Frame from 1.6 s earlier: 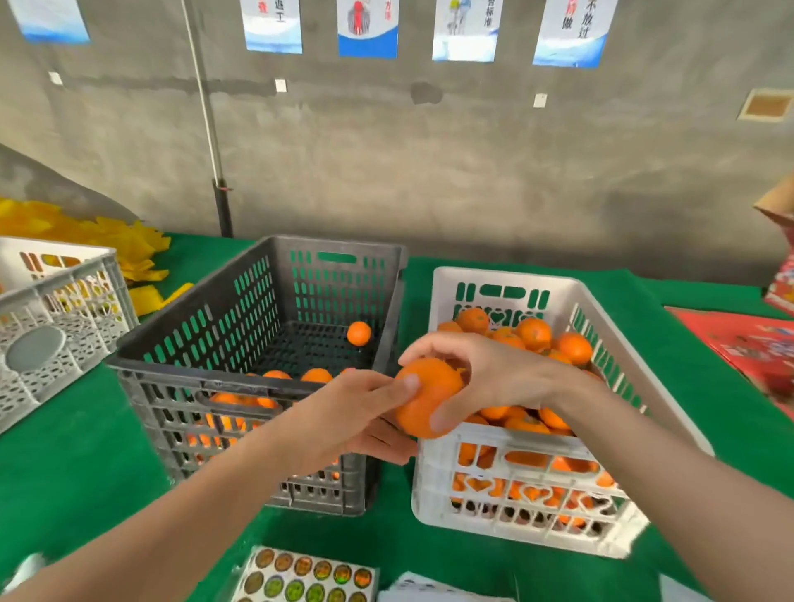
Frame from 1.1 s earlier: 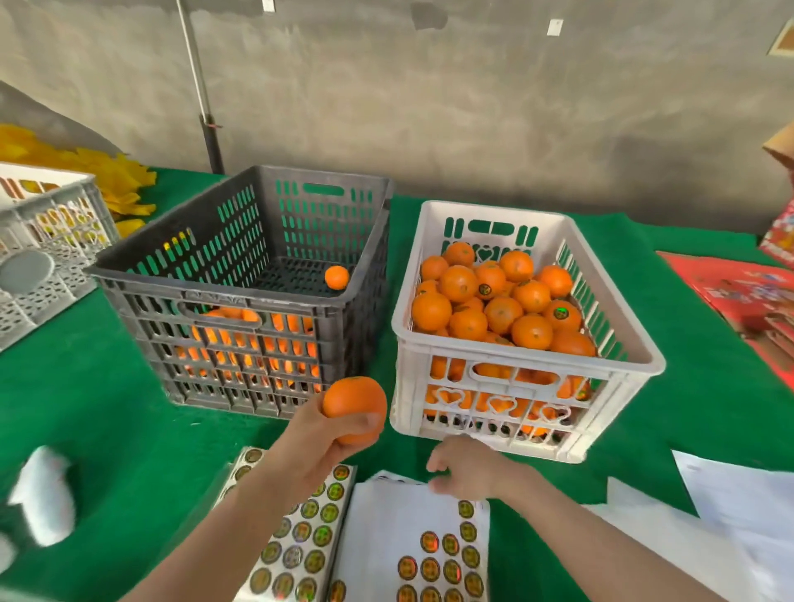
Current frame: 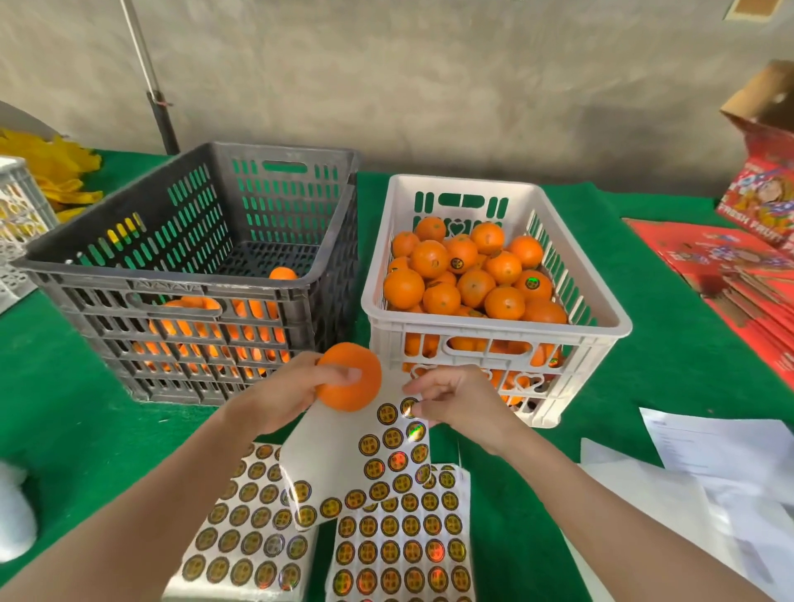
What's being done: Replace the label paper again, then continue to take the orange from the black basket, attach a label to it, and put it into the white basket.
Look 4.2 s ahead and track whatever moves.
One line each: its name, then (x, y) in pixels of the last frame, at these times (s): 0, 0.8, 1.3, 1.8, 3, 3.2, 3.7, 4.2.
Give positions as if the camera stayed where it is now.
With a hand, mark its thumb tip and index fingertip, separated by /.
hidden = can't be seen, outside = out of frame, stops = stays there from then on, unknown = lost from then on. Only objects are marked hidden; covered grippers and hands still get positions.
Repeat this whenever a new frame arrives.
partly used label sheet: (354, 453) (363, 456) (364, 458) (364, 458) (364, 458) (363, 458) (356, 458) (379, 472)
orange: (349, 376) (358, 387) (372, 353) (374, 354) (477, 285) stops
round holographic sticker: (409, 407) (419, 436) (406, 354) (392, 356) (460, 292) (467, 285) stops
left hand: (368, 386)/(373, 378) (367, 420)/(381, 376) (372, 342)/(397, 340) (380, 341)/(402, 337) (410, 281)/(416, 274) (414, 278)/(419, 273) (378, 393)/(371, 373) (381, 405)/(390, 396)
right hand: (408, 411)/(401, 393) (421, 438)/(417, 439) (406, 351)/(405, 343) (382, 351)/(385, 338) (439, 294)/(444, 311) (406, 422)/(427, 435) (411, 423)/(410, 412) (397, 421)/(394, 404)

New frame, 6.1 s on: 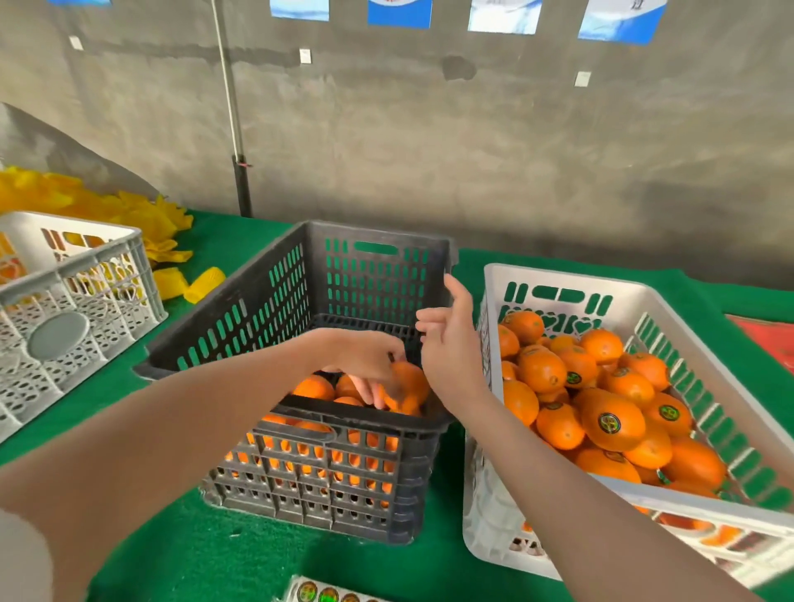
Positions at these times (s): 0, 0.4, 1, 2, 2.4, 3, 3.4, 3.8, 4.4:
orange: (407, 386) (413, 334) (602, 412) (579, 469) (585, 493) (696, 432) (739, 477) stops
round holographic sticker: hidden (489, 258) (639, 356) (600, 485) (607, 502) (698, 426) hidden hidden hidden
left hand: (398, 399)/(406, 379) (410, 369)/(425, 311) (558, 359)/(607, 433) (591, 464)/(613, 426) (580, 471)/(604, 455) (571, 429)/(571, 431) (577, 458)/(589, 440) outside/(499, 577) outside/(563, 582)
right hand: (430, 322)/(444, 272) (415, 359)/(490, 259) (574, 426)/(674, 339) (599, 471)/(609, 480) (566, 556)/(612, 478) (688, 456)/(718, 421) outside outside (608, 597)/(615, 539)

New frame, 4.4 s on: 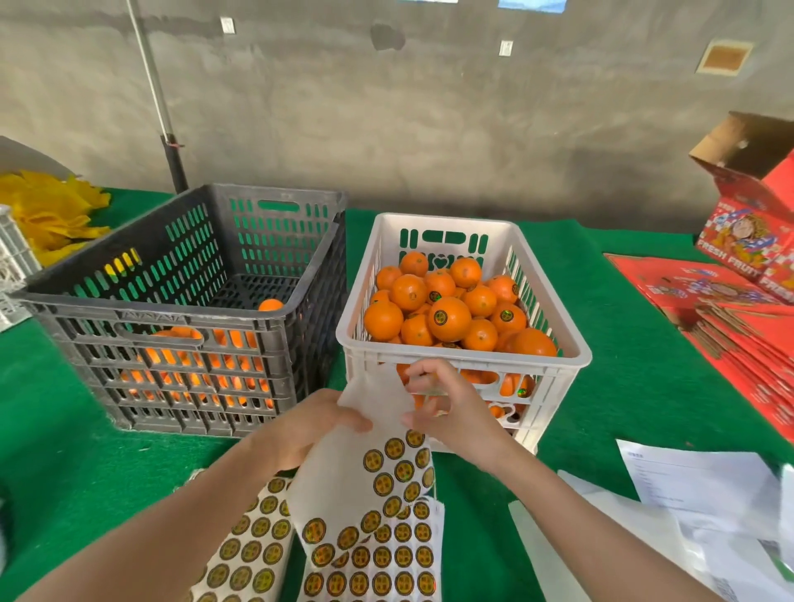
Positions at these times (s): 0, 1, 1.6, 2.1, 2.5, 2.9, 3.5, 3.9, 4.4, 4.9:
partly used label sheet: (362, 465) (339, 454) (355, 515) (357, 493) stops
orange: hidden hidden hidden hidden hidden (277, 314) (230, 221) (283, 253) (309, 270) (402, 260)
round holographic sticker: hidden (402, 420) (355, 380) (250, 228) (262, 237) (282, 221) (292, 163) (304, 265) (326, 270) (415, 264)
left hand: (373, 436)/(383, 423) (364, 401)/(379, 406) (366, 511)/(362, 480) (205, 266)/(209, 275) (256, 340)/(268, 330) (265, 337)/(272, 329) (230, 219)/(244, 219) (284, 234)/(313, 235) (311, 252)/(343, 251) (377, 270)/(389, 276)
right hand: (396, 416)/(401, 376) (384, 420)/(384, 422) (360, 377)/(355, 377) (237, 248)/(243, 219) (254, 269)/(257, 230) (269, 256)/(275, 213) (210, 245)/(266, 157) (295, 246)/(288, 250) (315, 260)/(322, 231) (384, 283)/(404, 229)

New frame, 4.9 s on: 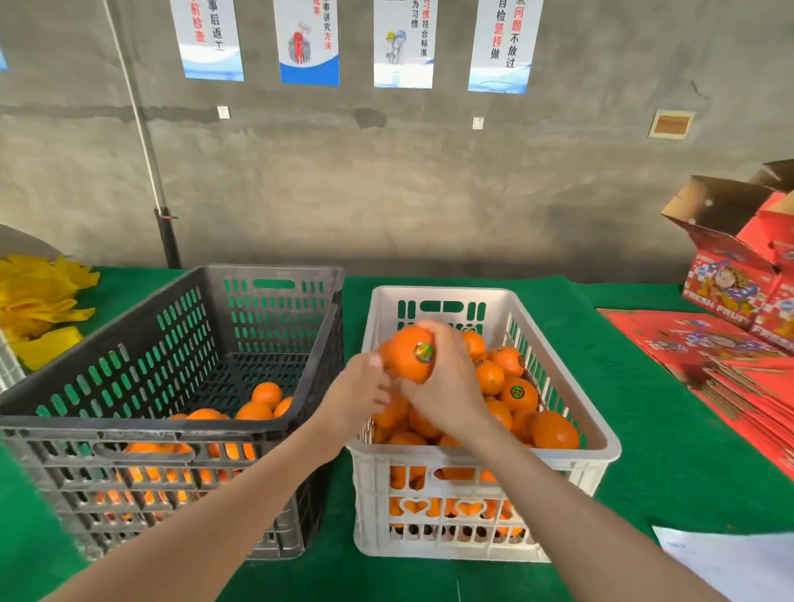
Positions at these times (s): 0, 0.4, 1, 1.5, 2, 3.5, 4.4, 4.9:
orange: (411, 354) (459, 359) (454, 364) stops
orange: hidden hidden hidden hidden hidden hidden (173, 411) (243, 358)
round holographic sticker: (423, 353) (446, 351) hidden hidden hidden (425, 356) stops
round holographic sticker: hidden hidden hidden hidden outside (223, 304) (223, 337) (261, 368)
left hand: (383, 362)/(396, 367) (402, 404)/(407, 390) (397, 432)/(398, 412) outside (350, 599)/(373, 587) (162, 364)/(178, 360) (181, 410)/(179, 400) (228, 354)/(271, 341)
right hand: (392, 377)/(410, 320) (450, 363)/(469, 337) outside (392, 562)/(392, 546) outside (225, 353)/(222, 303) (233, 376)/(220, 331) (263, 358)/(256, 364)

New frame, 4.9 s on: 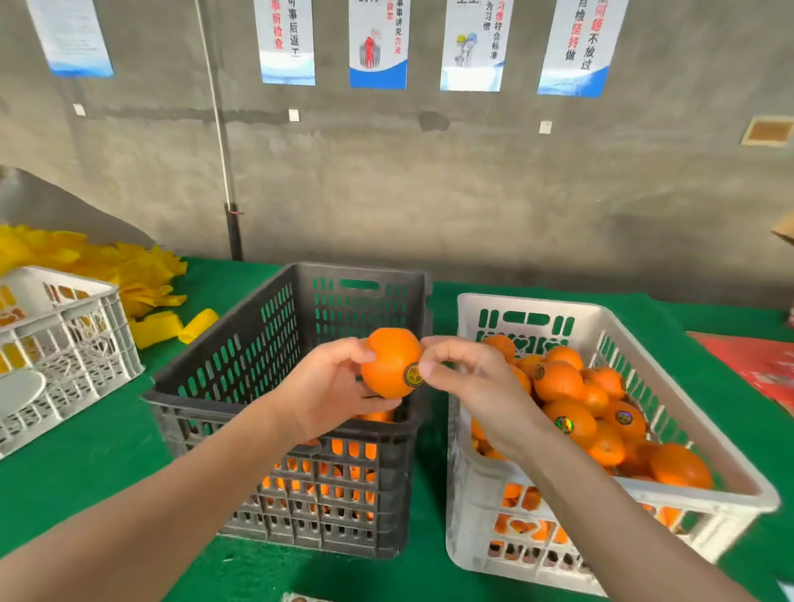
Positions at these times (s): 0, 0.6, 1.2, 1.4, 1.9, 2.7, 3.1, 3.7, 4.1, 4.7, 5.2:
partly used label sheet: outside outside outside outside outside outside outside outside (458, 574) stops
orange: (392, 362) (475, 392) (623, 397) (617, 400) (631, 415) stops
orange: hidden hidden hidden hidden hidden hidden hidden hidden hidden (340, 419) (358, 338)
round holographic sticker: (413, 375) (499, 393) (635, 395) hidden hidden hidden hidden hidden hidden hidden hidden
round holographic sticker: hidden hidden hidden hidden outside (533, 595) outside (417, 409) (358, 309) (369, 308) (405, 321)
left hand: (379, 358)/(402, 346) (475, 391)/(479, 371) (516, 431)/(520, 424) (516, 429)/(523, 429) (529, 501)/(542, 481) (498, 584)/(515, 582) (508, 600)/(516, 572) (487, 550)/(485, 512) (305, 366)/(311, 359) (350, 435)/(362, 407) (361, 372)/(375, 309)
right hand: (413, 365)/(412, 371) (497, 381)/(508, 354) (619, 418)/(645, 373) (613, 414)/(641, 369) outside (529, 590)/(516, 569) (528, 597)/(531, 601) (484, 464)/(483, 450) (354, 363)/(358, 304) (367, 369)/(367, 302) (408, 320)/(401, 319)

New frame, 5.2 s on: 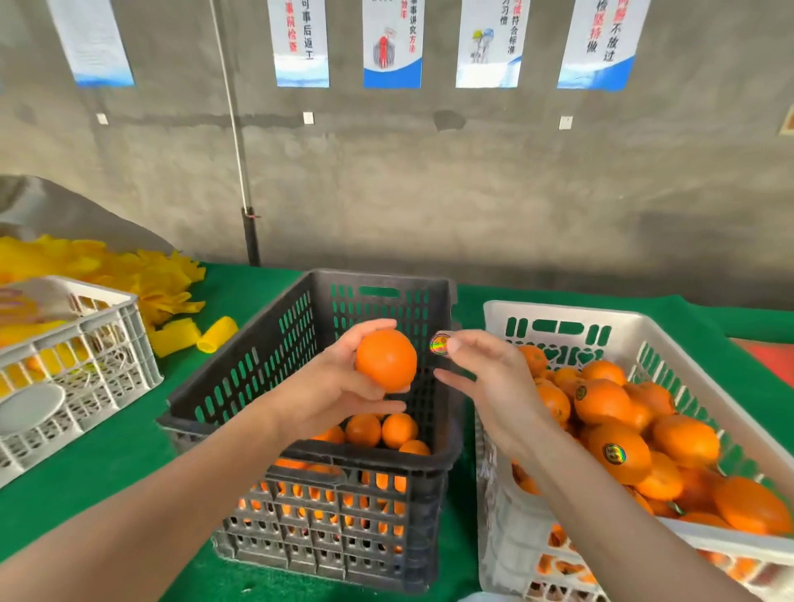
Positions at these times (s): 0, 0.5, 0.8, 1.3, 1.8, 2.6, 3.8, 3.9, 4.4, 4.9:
partly used label sheet: (494, 598) (494, 598) (494, 598) (494, 598) (494, 598) outside outside outside outside outside
orange: (386, 360) (452, 388) (478, 401) (521, 404) (556, 363) (548, 397) stops
round holographic sticker: (440, 344) (486, 405) (509, 411) (556, 405) hidden hidden hidden hidden hidden hidden
left hand: (391, 399)/(403, 327) (456, 358)/(468, 364) (482, 370)/(491, 373) (507, 365)/(512, 381) (515, 412)/(527, 406) outside/(512, 556) outside outside outside outside
right hand: (441, 340)/(433, 340) (473, 388)/(480, 398) (490, 396)/(502, 399) (504, 430)/(524, 366) (558, 374)/(576, 335) outside outside outside outside outside

